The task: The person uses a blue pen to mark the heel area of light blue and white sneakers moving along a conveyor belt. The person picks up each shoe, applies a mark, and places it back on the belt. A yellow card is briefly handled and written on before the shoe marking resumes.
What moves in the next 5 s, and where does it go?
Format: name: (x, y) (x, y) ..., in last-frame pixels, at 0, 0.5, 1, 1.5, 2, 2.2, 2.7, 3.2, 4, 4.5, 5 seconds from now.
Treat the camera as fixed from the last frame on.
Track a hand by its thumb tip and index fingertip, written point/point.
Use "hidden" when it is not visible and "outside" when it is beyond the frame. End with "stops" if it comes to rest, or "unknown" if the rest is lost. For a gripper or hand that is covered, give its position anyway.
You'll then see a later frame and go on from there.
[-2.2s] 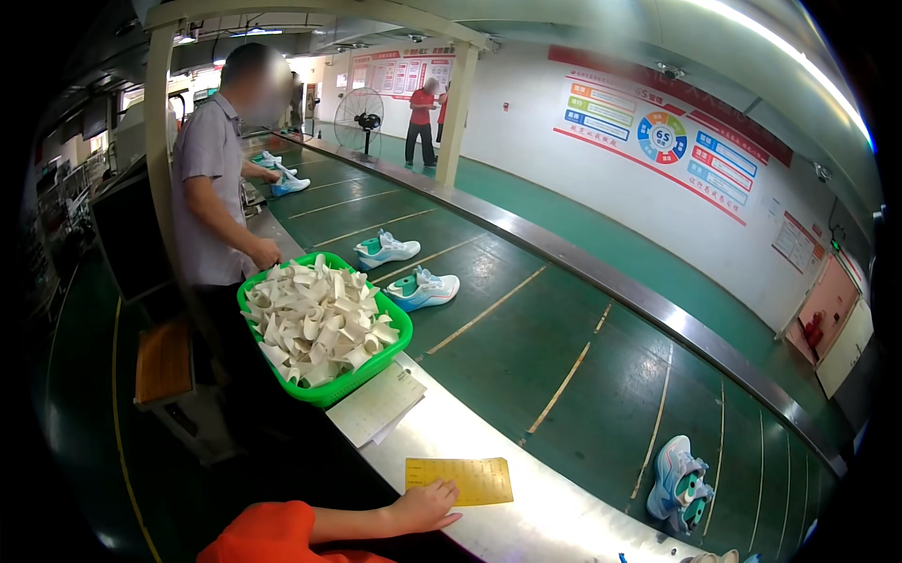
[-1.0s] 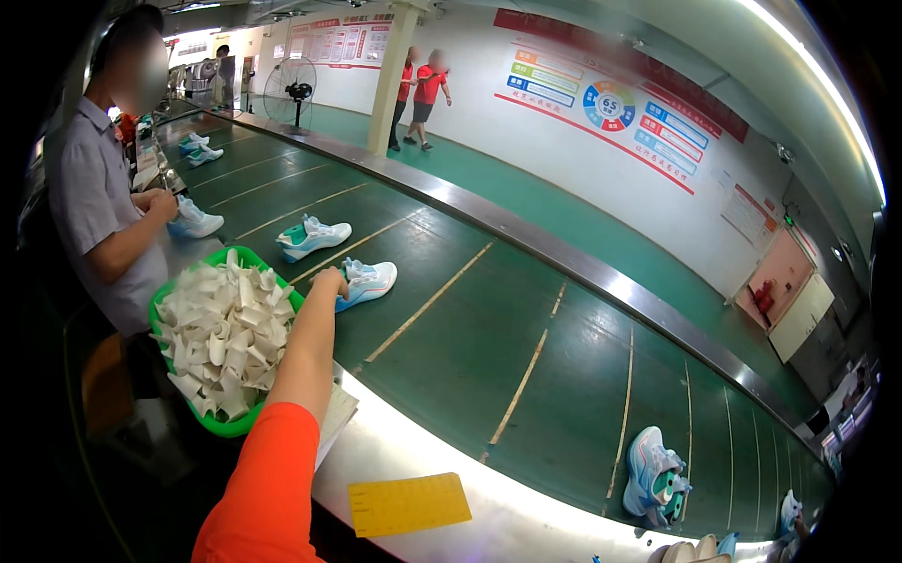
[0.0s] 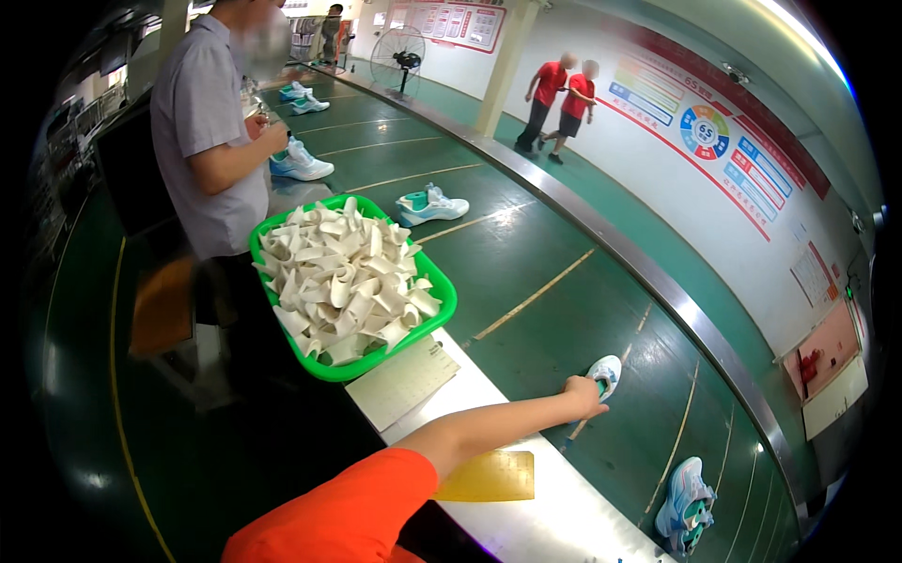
light blue and white sneaker: (600, 381) (600, 397) (600, 397) (600, 397) (600, 397) (600, 397) (600, 397) (600, 397) (576, 472) (578, 548) (601, 531)
left hand: (600, 409)/(591, 383) (517, 506)/(530, 469) (512, 499)/(521, 492) (504, 493)/(502, 491) (491, 504)/(506, 482) (483, 497)/(496, 481) (471, 511)/(477, 503) (597, 443)/(596, 389) (542, 508)/(559, 470) (548, 561)/(574, 530) (577, 562)/(610, 536)
right hand: (637, 555)/(626, 548) (637, 529)/(624, 524) (639, 498)/(626, 495) (640, 498)/(626, 497) (641, 562)/(629, 556) outside (590, 562)/(582, 556) outside/(586, 558) outside outside outside

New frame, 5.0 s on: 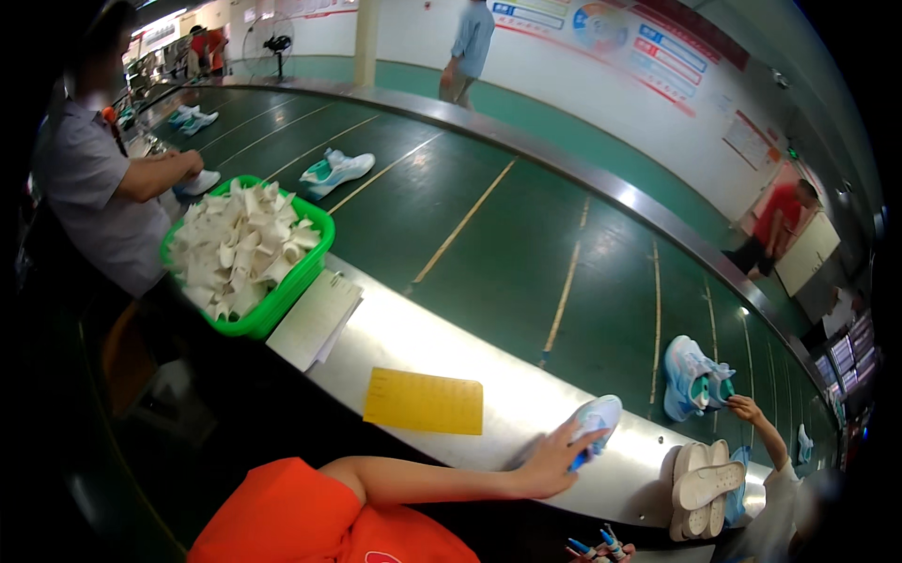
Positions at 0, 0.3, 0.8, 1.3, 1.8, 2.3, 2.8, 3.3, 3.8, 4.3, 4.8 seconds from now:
light blue and white sneaker: (592, 428) (592, 439) (592, 448) stops
blue pen with wide-banded metal snips: (610, 539) (622, 550) (545, 477) (513, 453) (469, 444) (461, 428) (452, 427) (463, 422) (472, 442) (472, 441) (493, 430)
blue pen with narrow-banded metal snips: (582, 549) (593, 555) (545, 488) (527, 458) (522, 428) (519, 408) stops
left hand: (576, 469)/(601, 430) (598, 500)/(612, 455) (438, 471)/(450, 437) (440, 463)/(450, 450) (425, 475)/(429, 469) (427, 461)/(429, 458) (420, 460)/(422, 459) (428, 459)/(430, 454) (419, 468)/(412, 470) (416, 456)/(407, 466) (410, 437)/(403, 428)
right hand: (629, 551)/(620, 556) (626, 562)/(628, 556) (559, 470)/(550, 471) (508, 450)/(504, 445) (512, 424)/(538, 402) (508, 425)/(492, 419) (545, 400)/(545, 384) (441, 446)/(468, 418) (431, 450)/(437, 449) (431, 452)/(431, 458) (460, 429)/(462, 438)

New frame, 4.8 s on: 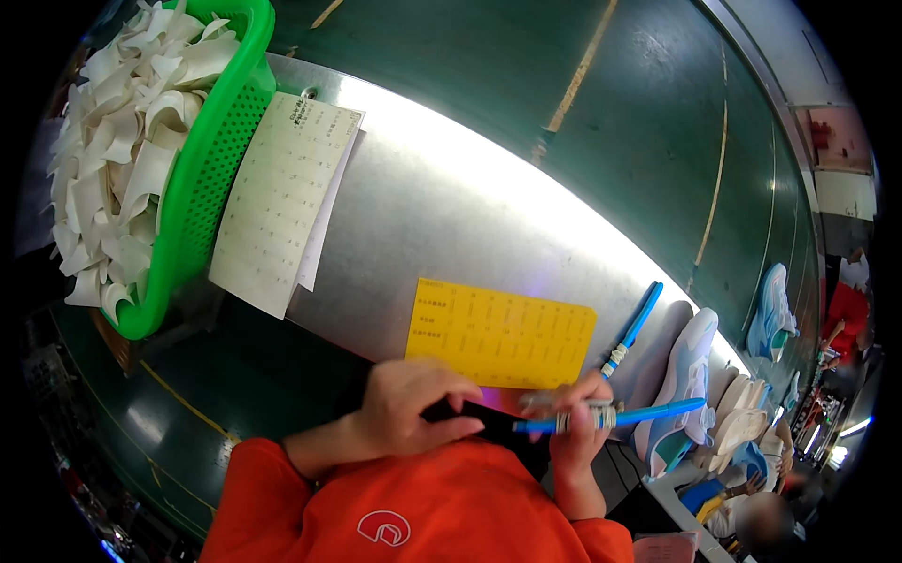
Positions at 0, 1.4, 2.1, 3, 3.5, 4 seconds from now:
yellow printed card: (499, 335) (515, 318) stops
blue pen with wide-banded metal snips: (610, 418) (589, 393) (582, 400) stops
left hand: (484, 422)/(470, 397) (494, 381)/(502, 336) (499, 361)/(505, 339) stops
right hand: (563, 409)/(559, 411) (535, 354)/(538, 360) stops

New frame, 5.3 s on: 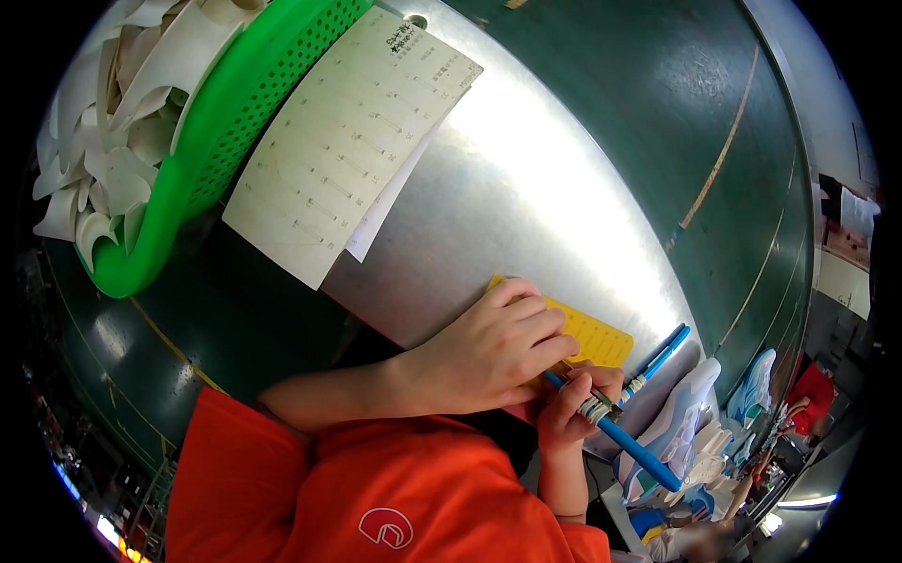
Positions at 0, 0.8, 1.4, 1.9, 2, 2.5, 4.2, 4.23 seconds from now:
yellow printed card: hidden (566, 361) (550, 339) (546, 340) (545, 340) hidden (549, 345) (549, 345)
blue pen with wide-banded metal snips: (609, 426) (685, 479) (637, 425) (634, 422) (634, 420) (627, 423) (494, 285) (494, 285)
right hand: (576, 374)/(573, 380) (648, 423)/(631, 407) (587, 364)/(575, 366) (577, 376)/(569, 373) (575, 375)/(569, 374) (565, 380)/(568, 379) (629, 398)/(639, 389) (635, 395)/(643, 389)

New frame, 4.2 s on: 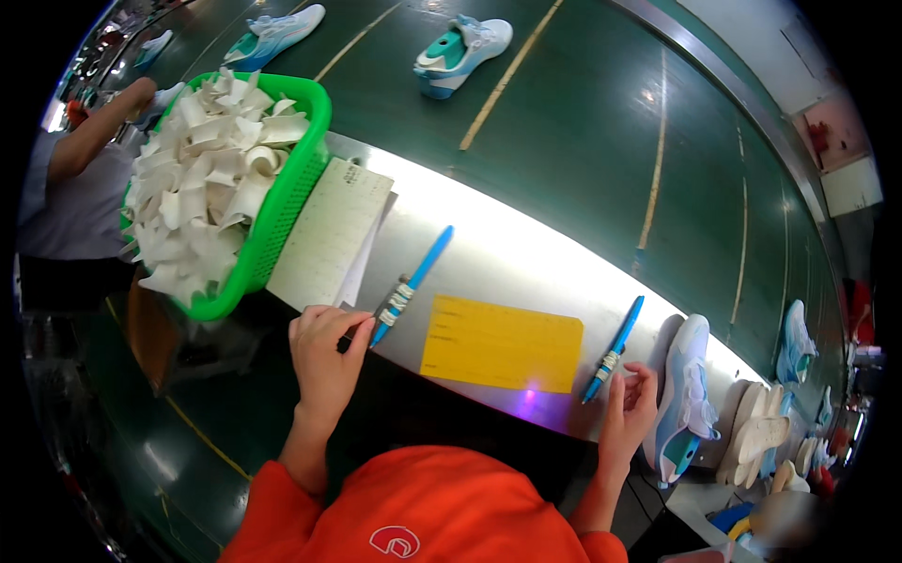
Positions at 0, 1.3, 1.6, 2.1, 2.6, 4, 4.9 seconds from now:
blue pen with narrow-banded metal snips: (616, 349) (594, 448) (580, 415) (557, 400) (551, 471) (501, 458) (518, 441)
left hand: (365, 324)/(363, 319) (538, 463)/(534, 443) (526, 456)/(525, 449) (526, 438)/(529, 446) (508, 436)/(534, 426) (487, 425)/(487, 423) (509, 429)/(523, 416)
right hand: (616, 375)/(624, 367) (580, 442)/(609, 432) (550, 427)/(554, 418) (544, 409)/(538, 405) (522, 464)/(548, 456) (495, 462)/(492, 457) (513, 463)/(500, 471)

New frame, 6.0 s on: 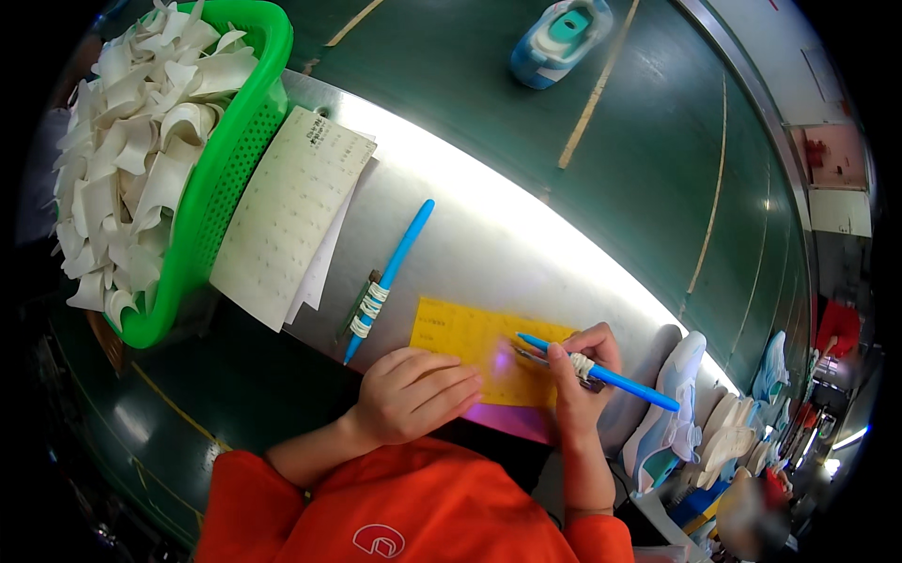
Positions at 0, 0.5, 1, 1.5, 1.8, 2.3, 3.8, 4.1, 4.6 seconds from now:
yellow printed card: (490, 352) (495, 357) (497, 359) (504, 362) (504, 361) (507, 364) (498, 372) (498, 394) (635, 479)
blue pen with narrow-banded metal snips: (598, 372) (577, 389) (579, 396) (587, 383) (588, 378) (587, 378) (595, 427) (582, 459) (631, 531)
left hand: (469, 391)/(475, 383) (460, 377)/(461, 379) (457, 385)/(463, 381) (465, 386)/(469, 380) (464, 385)/(470, 379) (466, 385)/(472, 380) (443, 464)/(435, 453) (472, 402)/(484, 398) (582, 508)/(614, 475)
right hand: (553, 350)/(571, 354) (545, 361)/(559, 367) (538, 365)/(551, 366) (541, 351)/(555, 355) (538, 345)/(554, 351) (536, 345)/(555, 350) (579, 403)/(583, 394) (567, 440)/(568, 435) (631, 524)/(639, 507)

